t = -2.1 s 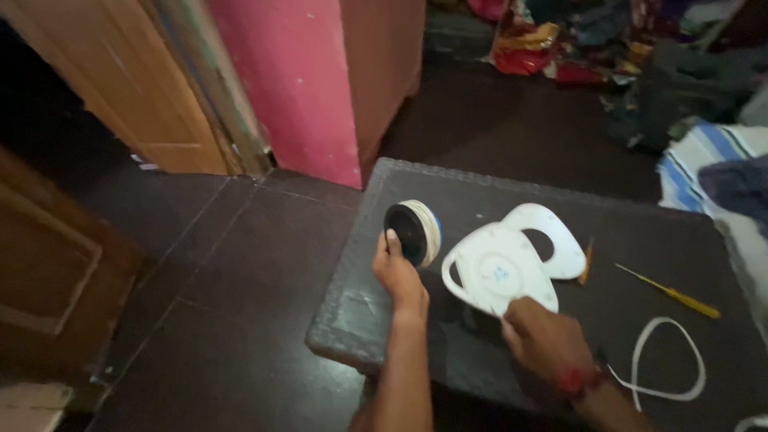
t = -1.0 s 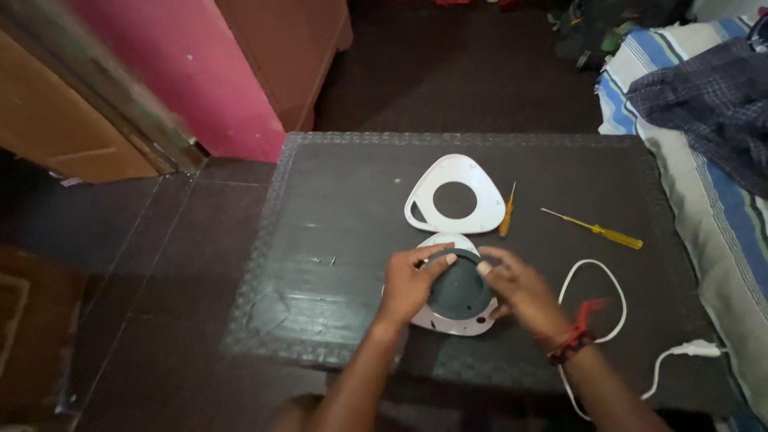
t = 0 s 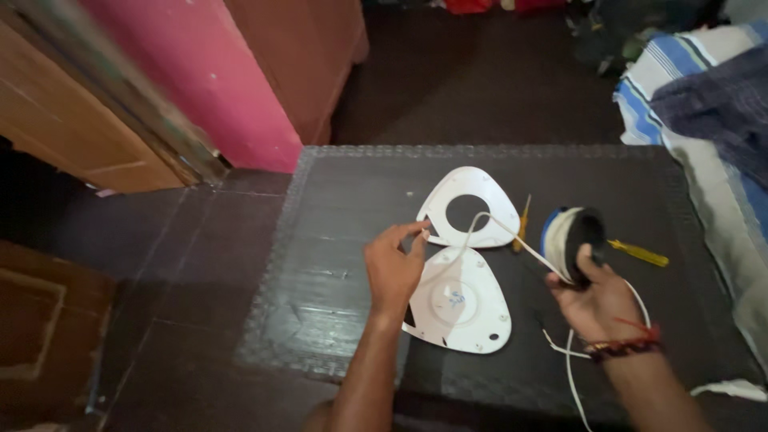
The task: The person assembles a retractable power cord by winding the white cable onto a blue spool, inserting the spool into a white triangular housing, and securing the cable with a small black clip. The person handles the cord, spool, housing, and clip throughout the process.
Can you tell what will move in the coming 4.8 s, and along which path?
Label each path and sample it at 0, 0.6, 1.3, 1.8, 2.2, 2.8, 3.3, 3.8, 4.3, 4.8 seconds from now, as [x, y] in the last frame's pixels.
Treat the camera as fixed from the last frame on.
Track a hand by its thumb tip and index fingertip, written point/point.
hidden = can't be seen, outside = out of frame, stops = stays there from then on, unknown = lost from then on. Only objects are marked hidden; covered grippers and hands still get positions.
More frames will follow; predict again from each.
blue and black socket spool wound with white cable: [572, 245] [583, 245] [590, 236] [595, 245] [526, 249] [443, 290] [458, 307] [448, 298] [446, 289] [460, 299]
white triangular housing base: [456, 301] [456, 301] [456, 301] [456, 301] [456, 301] [456, 301] [456, 301] [438, 302] [435, 297] [449, 309]
left hand: [425, 236]/[421, 222] [423, 277]/[411, 247] [495, 271]/[481, 272] [487, 374]/[481, 390] [451, 277]/[449, 296] [430, 261]/[450, 269] [445, 274]/[453, 271] [418, 267]/[415, 262] [413, 288]/[413, 273] [420, 291]/[432, 264]
right hand: [585, 243]/[576, 239] [595, 244]/[584, 237] [609, 240]/[590, 227] [605, 245]/[605, 236] [530, 249]/[548, 227] [460, 306]/[437, 272] [448, 349]/[446, 269] [444, 328]/[453, 266] [433, 314]/[458, 259] [467, 335]/[447, 278]

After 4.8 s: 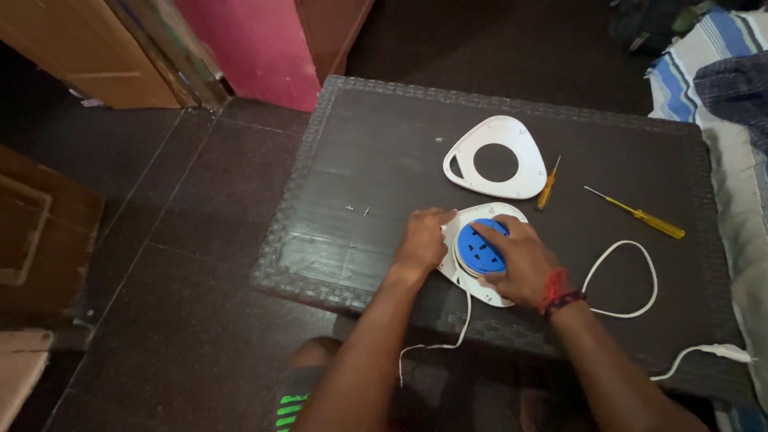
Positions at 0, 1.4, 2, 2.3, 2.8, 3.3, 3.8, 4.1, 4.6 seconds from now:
blue and black socket spool wound with white cable: [484, 247] [498, 241] [498, 247] [498, 252] [498, 252] [509, 253] [516, 243] stops
white triangular housing base: [481, 252] [504, 242] [504, 249] [507, 251] [515, 249] [514, 253] [517, 251] [513, 252] [510, 253]
left hand: [437, 237]/[454, 212] [457, 244]/[459, 229] [459, 241]/[460, 228] [460, 240]/[459, 230] [462, 236]/[455, 229] [462, 234]/[457, 227] [447, 227]/[450, 221] [450, 230]/[452, 222] [455, 223]/[446, 225]
right hand: [484, 283]/[473, 225] [485, 270]/[482, 210] [482, 273]/[501, 227] [482, 280]/[485, 215] [482, 283]/[478, 221] [483, 277]/[507, 218] [483, 260]/[524, 214] [492, 277]/[520, 216] [499, 279]/[506, 215]

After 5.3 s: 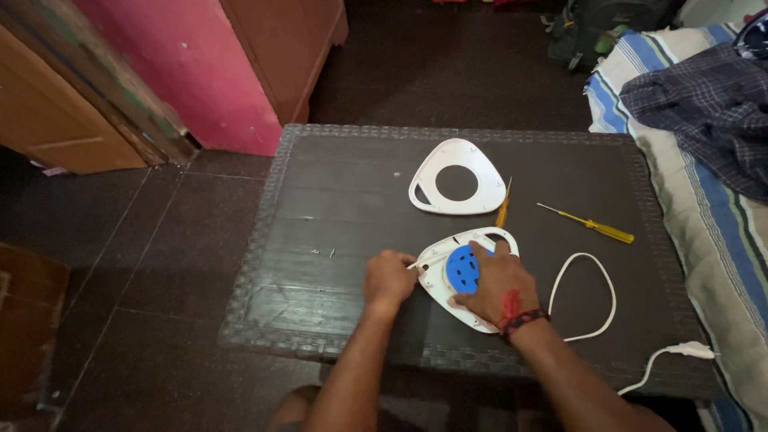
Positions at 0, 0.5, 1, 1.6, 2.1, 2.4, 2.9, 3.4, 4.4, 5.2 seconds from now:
blue and black socket spool wound with white cable: [467, 270] [465, 273] [486, 273] [474, 278] [468, 282] [475, 282] [502, 288] [485, 271] [463, 256] [460, 258]
white triangular housing base: [463, 275] [467, 282] [485, 275] [478, 282] [471, 286] [476, 285] [486, 288] [475, 275] [463, 263] [460, 262]
left hand: [419, 270]/[415, 261] [422, 270]/[413, 264] [419, 258]/[427, 268] [434, 274]/[430, 268] [436, 280]/[432, 260] [435, 277]/[439, 260] [431, 277]/[439, 274] [412, 272]/[423, 269] [399, 320]/[383, 310] [426, 295]/[408, 276]
right hand: [456, 306]/[472, 246] [448, 296]/[463, 251] [426, 285]/[415, 250] [462, 249]/[462, 247] [465, 253]/[464, 251] [455, 258]/[455, 257] [444, 269]/[442, 265] [448, 324]/[457, 251] [462, 303]/[437, 250] [518, 280]/[524, 257]

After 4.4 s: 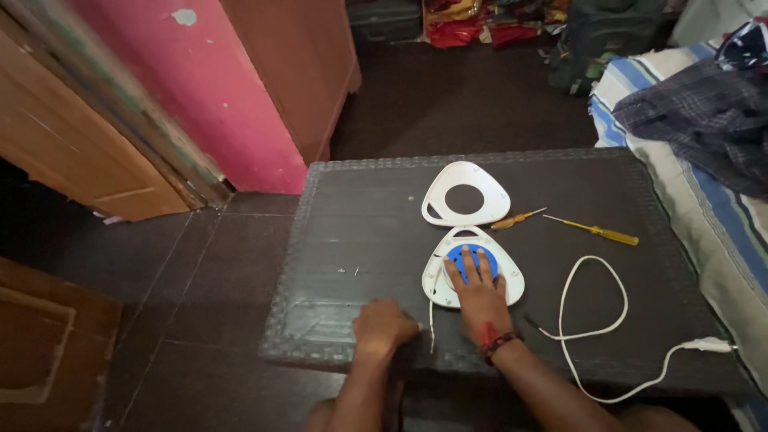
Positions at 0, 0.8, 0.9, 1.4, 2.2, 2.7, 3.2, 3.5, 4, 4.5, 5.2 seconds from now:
white power cord with plug: [587, 335] [587, 335] [578, 336] [587, 326] [605, 328] [604, 328] [595, 323] stops
small black clip: [532, 322] [532, 322] [532, 322] [532, 322] [515, 316] [518, 299] [497, 285] [500, 286] [499, 284] [499, 297] [504, 302]
left hand: [417, 327]/[401, 320] [441, 304]/[423, 288] [435, 302]/[423, 277] [527, 332]/[535, 320] [507, 315]/[507, 313] [511, 326]/[509, 309] [503, 291]/[503, 291] [504, 292]/[505, 290] [495, 290]/[492, 277] [492, 297]/[488, 292] [502, 305]/[495, 313]
right hand: [473, 308]/[446, 260] [524, 283]/[527, 262] [546, 304]/[551, 290] [561, 328]/[569, 329] [530, 340]/[524, 323] [522, 310]/[515, 315] [514, 295]/[507, 303] [515, 293]/[508, 306] [517, 294]/[512, 308] [510, 296]/[503, 305] [512, 289]/[515, 312]

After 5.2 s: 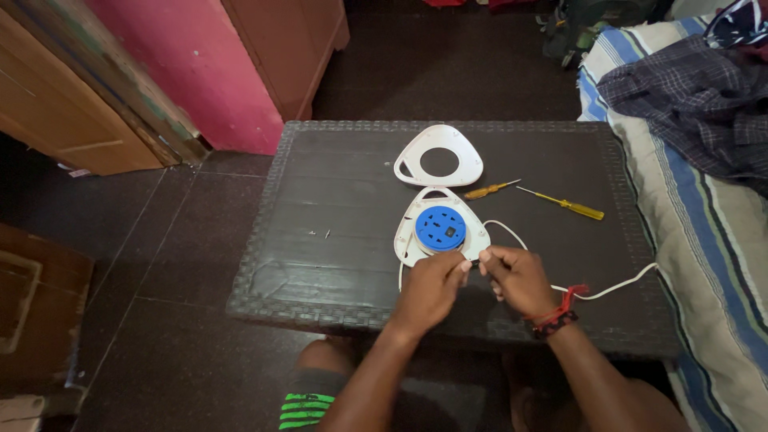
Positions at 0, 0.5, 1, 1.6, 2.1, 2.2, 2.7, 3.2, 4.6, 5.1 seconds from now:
white power cord with plug: [556, 287] [555, 288] [563, 287] [549, 279] [556, 289] [554, 289] [531, 289] stops
small black clip: [473, 263] [439, 276] [447, 257] [369, 255] [364, 260] [366, 261] [357, 283] stops
left hand: [470, 265]/[463, 273] [455, 263]/[452, 281] [451, 269]/[451, 268] [386, 253]/[378, 260] [382, 257]/[374, 260] [380, 257]/[374, 256] [421, 290]/[420, 289] [442, 274]/[440, 268] [391, 276]/[399, 262] [406, 308]/[415, 297]
right hand: [483, 251]/[485, 274] [568, 224]/[560, 231] [486, 257]/[477, 265] [471, 269]/[472, 261] [472, 270]/[474, 268] [471, 271]/[472, 269] [451, 288]/[451, 289] [445, 278]/[446, 279] [447, 291]/[446, 292] [443, 303]/[436, 295]

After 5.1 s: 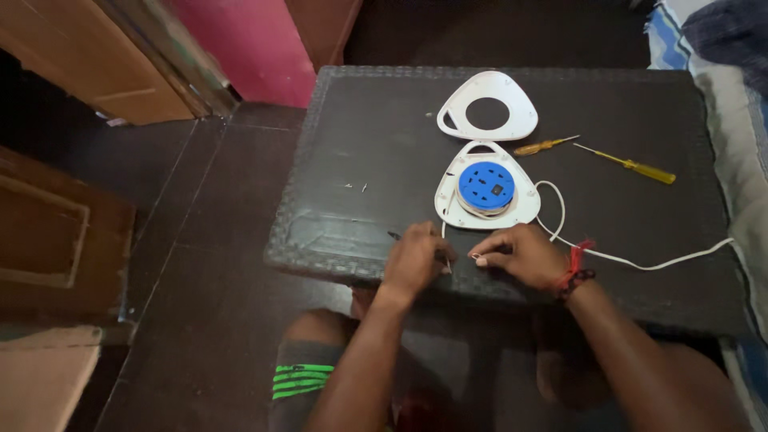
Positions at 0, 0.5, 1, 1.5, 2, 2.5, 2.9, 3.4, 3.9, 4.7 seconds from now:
white power cord with plug: [582, 248] [589, 256] [599, 255] [601, 259] [597, 256] [599, 258] [601, 260] [588, 259] [599, 266] [581, 259]
left hand: [441, 264]/[451, 254] [434, 259]/[448, 250] [450, 248]/[456, 248] [486, 231]/[487, 221] [492, 236]/[492, 231] [493, 239]/[490, 234] [492, 242]/[488, 238] [483, 242]/[486, 240] [480, 240]/[484, 239] [475, 242]/[481, 240]
right hand: [481, 262]/[474, 254] [500, 250]/[498, 251] [511, 236]/[503, 230] [510, 237]/[508, 226] [502, 242]/[506, 217] [505, 240]/[498, 216] [503, 242]/[495, 224] [507, 244]/[503, 246] [499, 254]/[497, 248] [493, 247]/[495, 248]

